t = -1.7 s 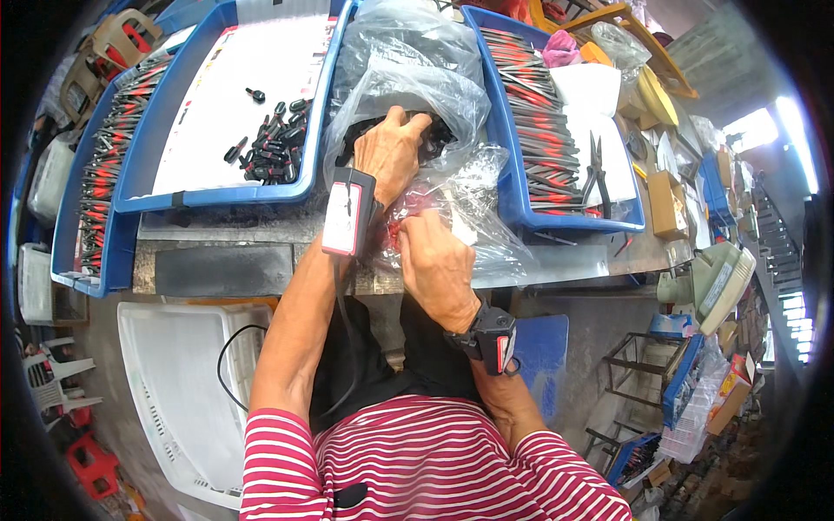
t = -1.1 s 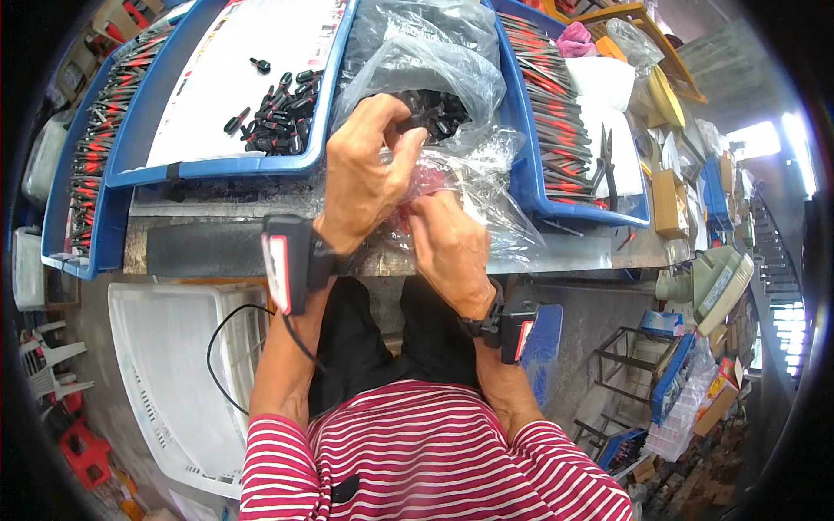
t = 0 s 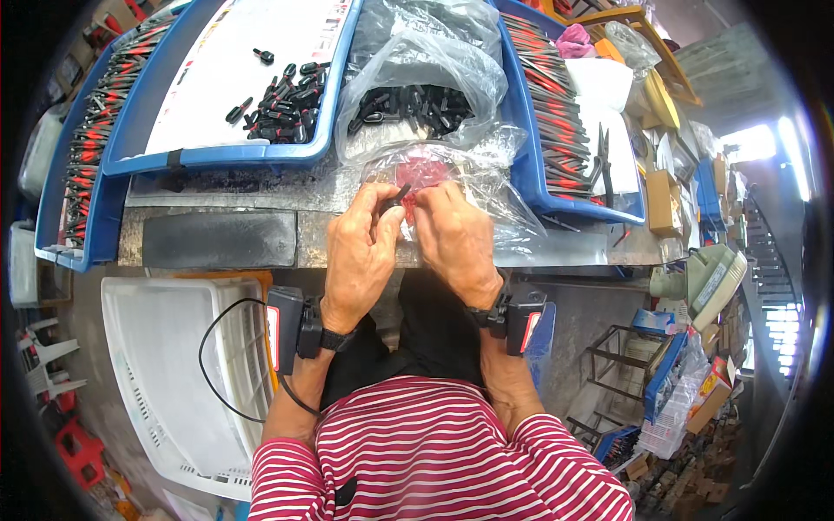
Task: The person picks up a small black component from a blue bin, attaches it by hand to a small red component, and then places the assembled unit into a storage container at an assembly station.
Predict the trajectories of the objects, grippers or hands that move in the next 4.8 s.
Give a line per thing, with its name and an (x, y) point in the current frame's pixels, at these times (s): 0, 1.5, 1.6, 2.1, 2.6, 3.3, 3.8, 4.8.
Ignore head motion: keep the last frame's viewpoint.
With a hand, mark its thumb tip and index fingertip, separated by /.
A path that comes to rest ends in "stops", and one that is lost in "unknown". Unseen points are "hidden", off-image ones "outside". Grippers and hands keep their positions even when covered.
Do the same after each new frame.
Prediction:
small black plastic component: (397, 197) (396, 195) (397, 194) (418, 212) (423, 215) (425, 218) (427, 218) (406, 222)
left hand: (395, 209)/(397, 196) (400, 206)/(400, 191) (399, 206)/(400, 191) (417, 223)/(421, 203) (420, 228)/(427, 194) (422, 231)/(429, 201) (423, 230)/(427, 199) (404, 232)/(404, 215)
right hand: (425, 208)/(424, 201) (417, 206)/(421, 202) (420, 205)/(424, 201) (439, 198)/(441, 197) (440, 210)/(442, 206) (441, 216)/(446, 206) (441, 210)/(446, 209) (437, 212)/(436, 202)

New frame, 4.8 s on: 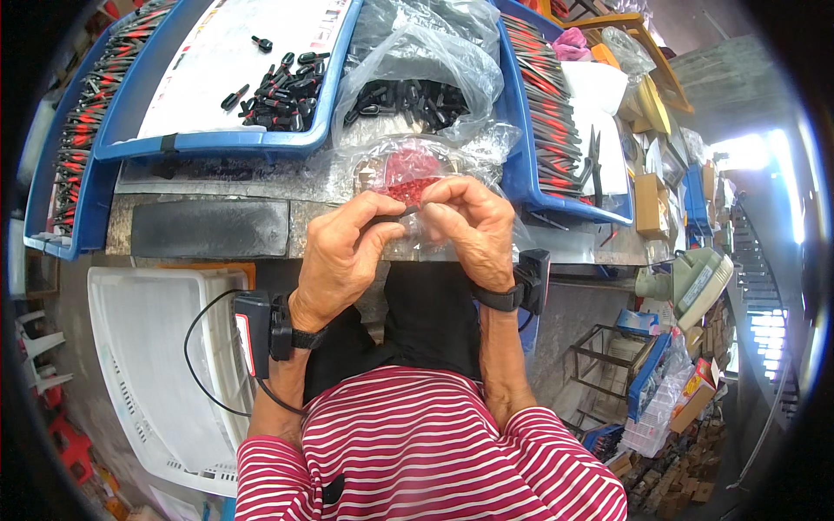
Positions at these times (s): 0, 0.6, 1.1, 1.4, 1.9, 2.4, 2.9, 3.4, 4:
small black plastic component: (399, 215) (392, 221) (394, 221) (393, 226) (394, 222) (271, 69) hidden hidden hidden
left hand: (396, 225)/(397, 208) (394, 229)/(398, 214) (394, 229)/(398, 212) (395, 233)/(398, 218) (403, 224)/(398, 206) (279, 73)/(277, 58) (405, 106)/(422, 92) (409, 110)/(416, 93) (421, 127)/(410, 111)
right hand: (430, 206)/(429, 196) (423, 216)/(422, 204) (428, 212)/(425, 203) (425, 221)/(422, 212) (415, 224)/(413, 208) (435, 201)/(431, 193) (417, 204)/(420, 198) (420, 202)/(425, 197) (438, 189)/(439, 190)

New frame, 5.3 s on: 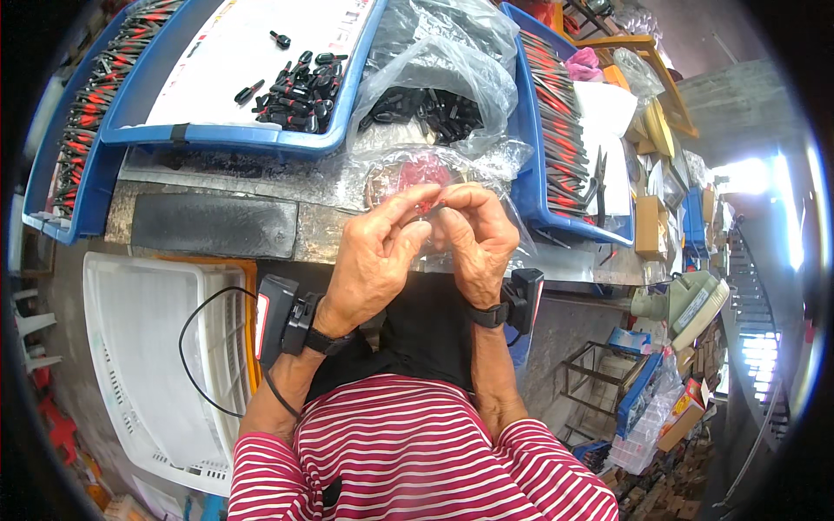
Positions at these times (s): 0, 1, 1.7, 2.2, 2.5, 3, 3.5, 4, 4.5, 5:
small black plastic component: (427, 212) (427, 219) (416, 222) (396, 241) (406, 245) (379, 130) hidden hidden hidden hidden
left hand: (426, 223)/(436, 191) (423, 236)/(432, 204) (415, 235)/(416, 204) (394, 249)/(396, 227) (406, 253)/(409, 229) (388, 140)/(387, 117) (361, 75)/(376, 57) (432, 130)/(450, 114) (440, 134)/(451, 114) (447, 142)/(445, 122)
right hand: (444, 211)/(446, 200) (440, 214)/(449, 209) (443, 215)/(439, 204) (432, 236)/(430, 224) (426, 243)/(425, 232) (441, 215)/(446, 197) (418, 211)/(426, 208) (433, 212)/(435, 209) (438, 209)/(442, 208) (451, 201)/(452, 199)

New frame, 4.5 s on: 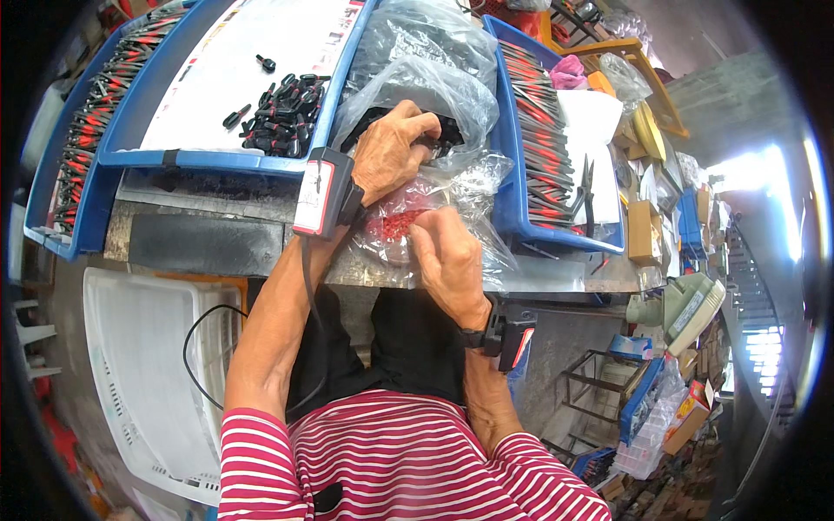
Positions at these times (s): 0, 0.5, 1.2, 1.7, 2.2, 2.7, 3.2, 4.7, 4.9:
small black plastic component: (427, 142) (418, 152) (395, 236) (396, 241) (398, 236) (396, 235) (391, 251) (263, 92) hidden
left hand: (423, 151)/(433, 132) (425, 161)/(421, 141) (398, 247)/(399, 229) (393, 253)/(392, 237) (394, 245)/(400, 217) (392, 248)/(401, 227) (388, 258)/(397, 242) (265, 97)/(264, 77) (286, 100)/(295, 74)
right hand: (421, 227)/(424, 225) (433, 219)/(435, 216) (424, 228)/(420, 220) (411, 241)/(412, 230) (409, 244)/(413, 223) (409, 261)/(410, 234) (419, 249)/(418, 239) (418, 229)/(420, 221) (412, 228)/(415, 224)

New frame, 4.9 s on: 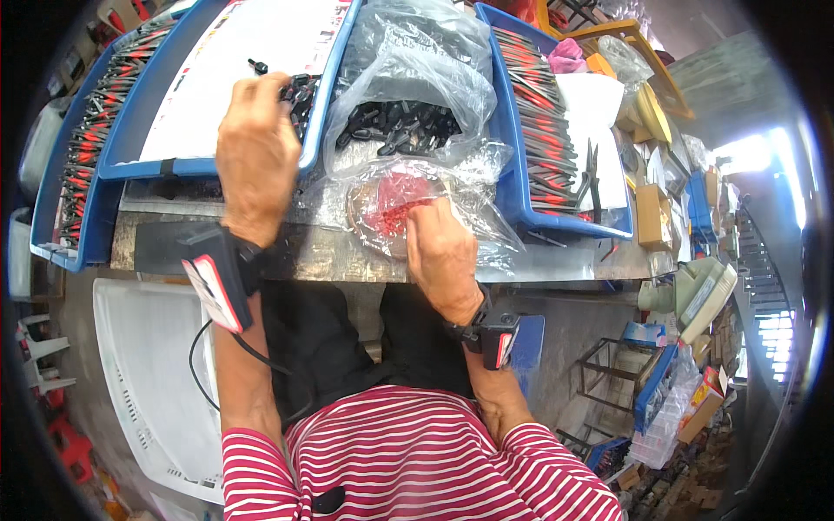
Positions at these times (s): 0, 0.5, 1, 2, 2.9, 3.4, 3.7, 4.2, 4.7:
small black plastic component: hidden hidden (421, 130) (405, 238) (399, 231) (397, 243) (390, 257) (384, 269) (390, 273)
left hand: (277, 102)/(283, 76) (393, 145)/(385, 136) (415, 137)/(412, 121) (408, 251)/(406, 231) (401, 245)/(400, 216) (399, 254)/(401, 226) (398, 273)/(399, 242) (386, 280)/(378, 262) (398, 279)/(390, 266)
right hand: (413, 221)/(415, 217) (414, 218)/(417, 214) (429, 211)/(432, 207) (415, 237)/(419, 223) (414, 252)/(411, 223) (424, 248)/(415, 230) (421, 248)/(416, 240) (415, 260)/(412, 249) (406, 270)/(402, 259)

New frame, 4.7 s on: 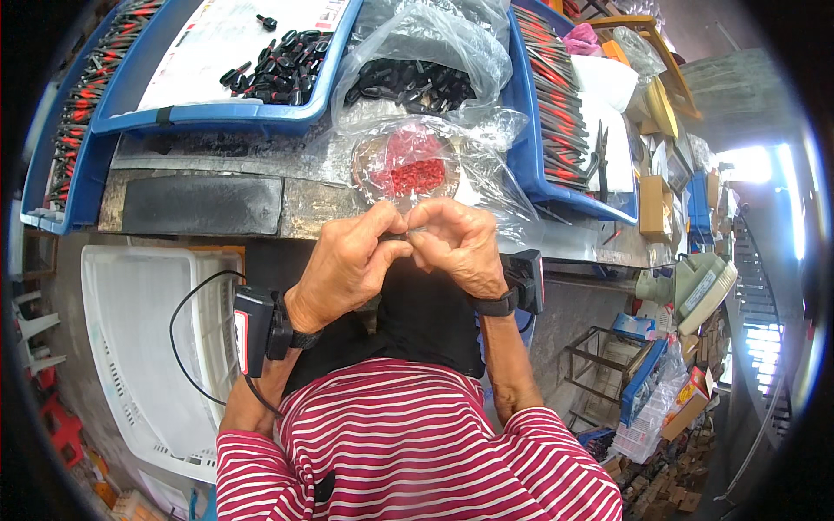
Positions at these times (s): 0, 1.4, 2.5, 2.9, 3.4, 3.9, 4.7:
left hand: (403, 243)/(397, 228) (414, 97)/(418, 82) (411, 206)/(415, 192) (409, 208)/(414, 186) (408, 204)/(414, 177) (402, 203)/(407, 177) (406, 209)/(411, 182)
right hand: (412, 234)/(409, 222) (411, 188)/(414, 184) (434, 184)/(432, 180) (431, 189)/(430, 183) (424, 195)/(425, 181) stops

